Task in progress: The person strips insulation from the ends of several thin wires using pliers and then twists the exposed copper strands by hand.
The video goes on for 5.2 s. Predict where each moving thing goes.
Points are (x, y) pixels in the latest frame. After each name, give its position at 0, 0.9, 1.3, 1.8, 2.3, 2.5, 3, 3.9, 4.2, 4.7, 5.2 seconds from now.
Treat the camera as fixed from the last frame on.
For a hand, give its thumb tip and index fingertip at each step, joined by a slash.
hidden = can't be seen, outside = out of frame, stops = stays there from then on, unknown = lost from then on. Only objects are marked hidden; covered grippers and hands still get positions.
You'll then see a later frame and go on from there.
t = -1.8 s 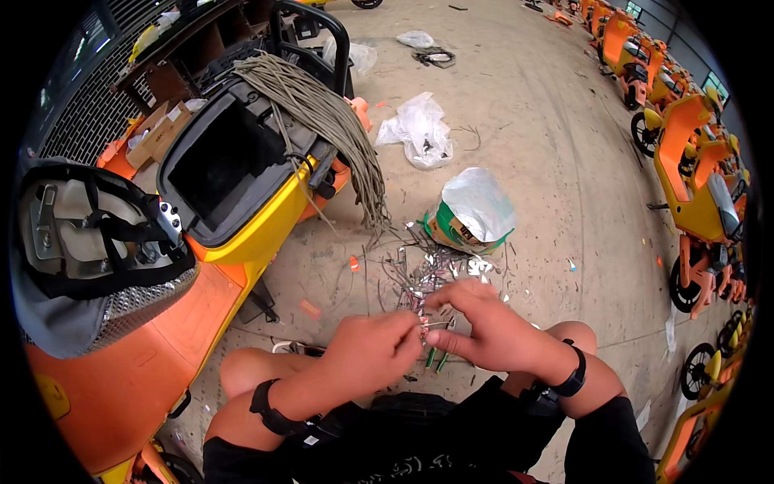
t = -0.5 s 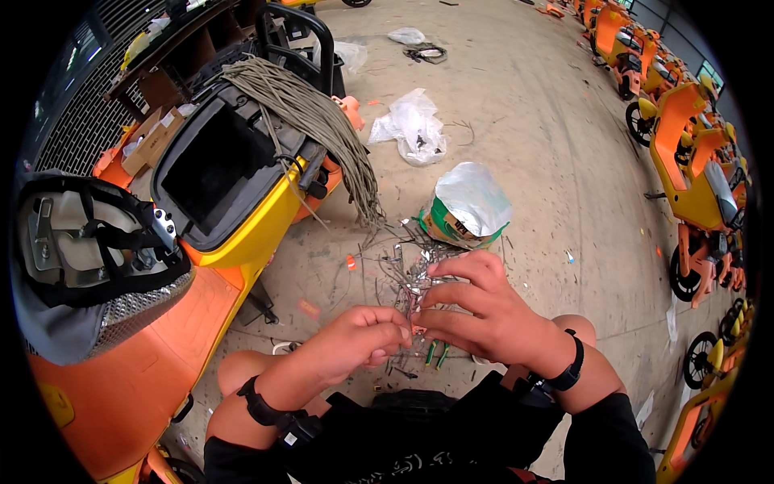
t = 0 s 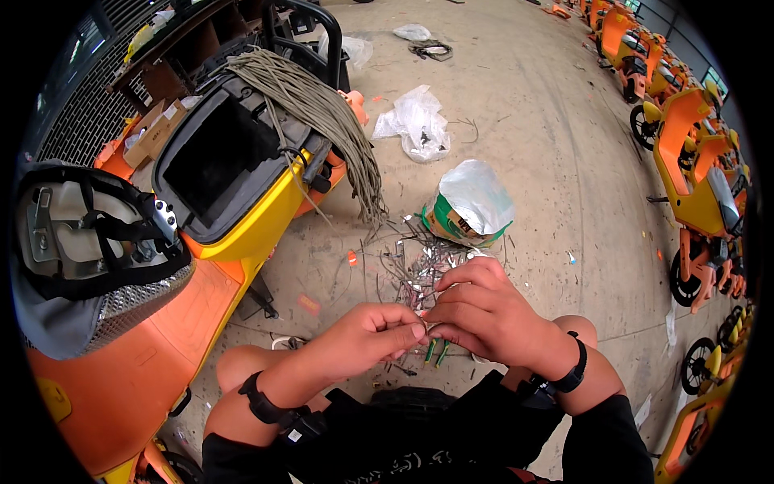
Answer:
short thin wire: (424, 324) (417, 314) (429, 333) (411, 309) (427, 323) (431, 326) (423, 326) (426, 326) (428, 317) (425, 322) (416, 300)
left hand: (420, 329)/(427, 340) (409, 322)/(412, 325) (418, 340)/(421, 343) (404, 322)/(404, 319) (413, 335)/(416, 329) (412, 341)/(416, 329) (415, 331)/(420, 336) (416, 330)/(417, 329) (416, 333)/(416, 320) (412, 328)/(414, 327) (404, 315)/(405, 317)
right hand: (440, 335)/(436, 319) (440, 339)/(432, 287) (438, 336)/(439, 326) (436, 319)/(441, 296) (433, 326)/(441, 328) (434, 315)/(437, 334) (435, 333)/(435, 317) (435, 326)/(437, 319) (435, 315)/(431, 324) (434, 325)/(438, 318) (433, 322)/(435, 292)

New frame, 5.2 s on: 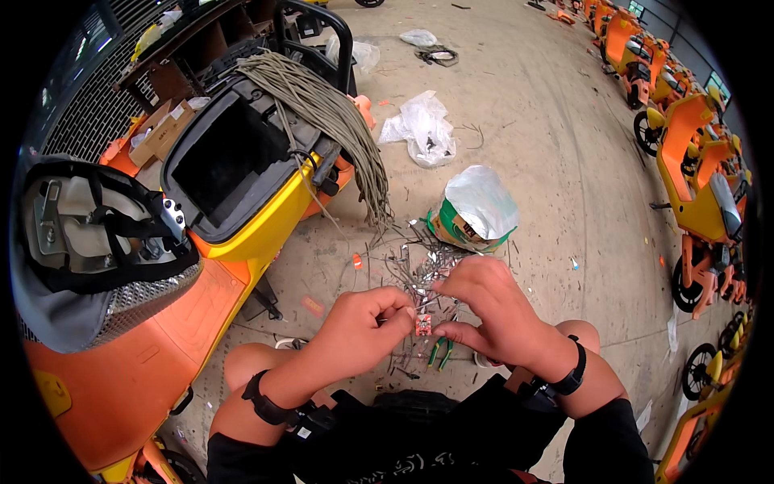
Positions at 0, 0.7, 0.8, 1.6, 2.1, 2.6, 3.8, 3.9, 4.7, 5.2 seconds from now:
short thin wire: (422, 302) (423, 300) (423, 303) (428, 298) (433, 316) (428, 302) (430, 327) (430, 327) (439, 329) (434, 321)
left hand: (410, 317)/(411, 319) (412, 317)/(411, 311) (415, 316)/(413, 318) (412, 318)/(410, 312) (413, 329)/(418, 318) (414, 323)/(415, 314) (415, 331)/(417, 322) (416, 333)/(417, 322) (389, 341)/(408, 322) (421, 325)/(425, 324)
right hand: (438, 324)/(441, 294) (438, 324)/(445, 305) (439, 322)/(443, 296) (441, 324)/(442, 299) (444, 318)/(444, 322) (446, 327)/(446, 299) (440, 326)/(443, 314) (440, 327)/(444, 315) (458, 317)/(468, 340) (443, 333)/(442, 314)

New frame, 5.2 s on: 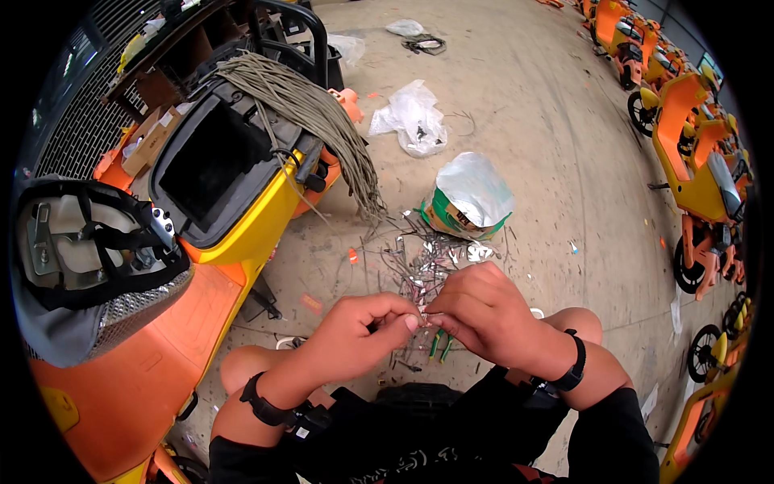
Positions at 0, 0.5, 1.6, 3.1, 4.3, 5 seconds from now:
short thin wire: (424, 316) (424, 307) (414, 291) (425, 316) (419, 321) (422, 313)
left hand: (412, 321)/(416, 319) (411, 309)/(426, 320) (405, 289)/(422, 283) (421, 329)/(413, 338) (416, 324)/(416, 345) (410, 333)/(401, 332)
right hand: (435, 328)/(432, 309) (438, 308)/(442, 298) (420, 300)/(431, 299) (428, 313)/(437, 317) (425, 331)/(427, 313) (426, 309)/(430, 331)

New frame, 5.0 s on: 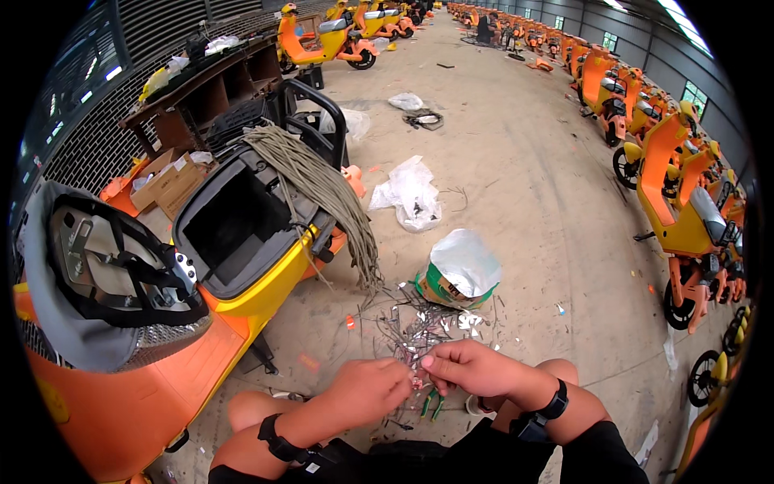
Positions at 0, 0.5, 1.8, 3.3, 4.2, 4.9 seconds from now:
short thin wire: (417, 367) (413, 379) (410, 368) (414, 375) (413, 390) (408, 373)
left hand: (407, 384)/(399, 383) (403, 377)/(404, 397) (406, 373)/(412, 383) (412, 382)/(416, 386) (416, 396)/(410, 400) (403, 382)/(401, 382)
right hand: (422, 363)/(424, 382) (424, 387)/(413, 368) (423, 386)/(419, 359) (427, 392)/(417, 375) (418, 395)/(426, 385) (411, 379)/(415, 365)

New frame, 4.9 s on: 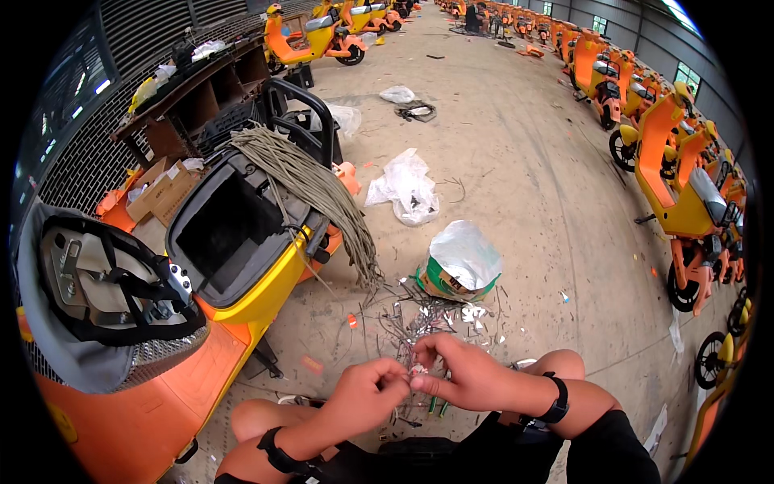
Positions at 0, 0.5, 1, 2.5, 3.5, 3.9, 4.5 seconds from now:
short thin wire: (410, 375) (423, 398) (416, 377) (413, 367) (410, 371) (423, 382) (411, 361)
left hand: (405, 384)/(403, 384) (415, 398)/(422, 406) (413, 389)/(408, 384) (410, 378)/(407, 378) (410, 377)/(410, 382) (415, 386)/(417, 391) (407, 376)/(407, 375)
right hand: (413, 381)/(416, 366) (430, 401)/(426, 387) (417, 376)/(427, 383) (421, 379)/(420, 363) (425, 388)/(416, 365) (428, 388)/(431, 372) (422, 380)/(422, 360)

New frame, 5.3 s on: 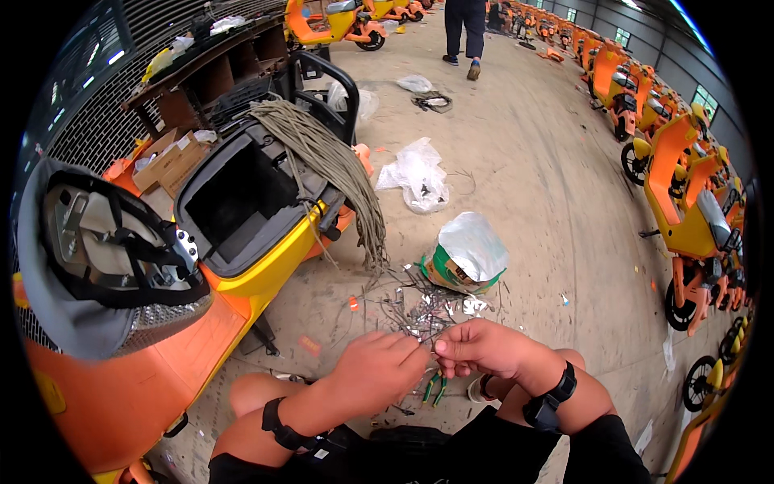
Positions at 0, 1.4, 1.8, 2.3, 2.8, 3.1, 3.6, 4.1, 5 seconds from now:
short thin wire: (433, 351) (496, 257) hidden hidden hidden hidden hidden hidden hidden
short gray cable piece: hidden hidden hidden hidden (362, 367) (373, 312) (430, 355) (446, 316) (390, 271)
left hand: (414, 368)/(416, 360) (347, 294)/(333, 297) (309, 305)/(297, 307) (299, 321)/(287, 315) (293, 313)/(282, 309) (321, 292)/(320, 286) (414, 382)/(429, 376) (410, 336)/(444, 321) (372, 295)/(385, 295)
right hand: (435, 343)/(437, 363) (497, 249)/(499, 257) (470, 253)/(475, 244) (367, 382)/(358, 378) (363, 369)/(362, 365) (376, 315)/(378, 312) (422, 352)/(424, 344) (440, 329)/(440, 328) (422, 384)/(428, 388)

